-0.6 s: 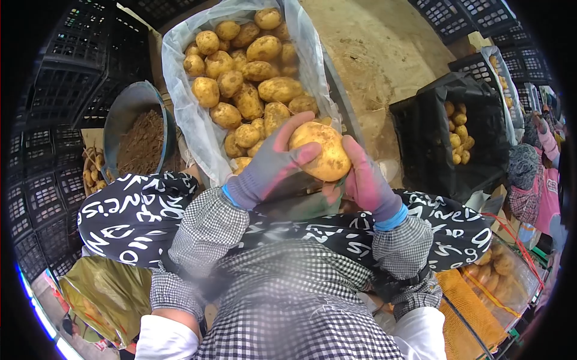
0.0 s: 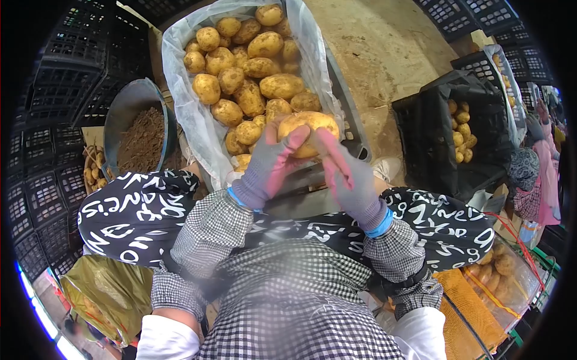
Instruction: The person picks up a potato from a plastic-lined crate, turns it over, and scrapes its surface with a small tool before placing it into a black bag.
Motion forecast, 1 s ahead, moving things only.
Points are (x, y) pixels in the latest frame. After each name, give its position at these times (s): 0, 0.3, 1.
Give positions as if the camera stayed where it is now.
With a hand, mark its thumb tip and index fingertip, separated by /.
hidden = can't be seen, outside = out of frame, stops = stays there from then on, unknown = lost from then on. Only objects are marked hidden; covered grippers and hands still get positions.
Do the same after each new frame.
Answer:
large yellow potato: (308, 133) (308, 130) (340, 141)
left hand: (299, 126)/(295, 120) (300, 123)/(299, 118) (346, 137)/(329, 113)
right hand: (329, 160)/(321, 132) (333, 157)/(329, 127) (369, 130)/(345, 125)

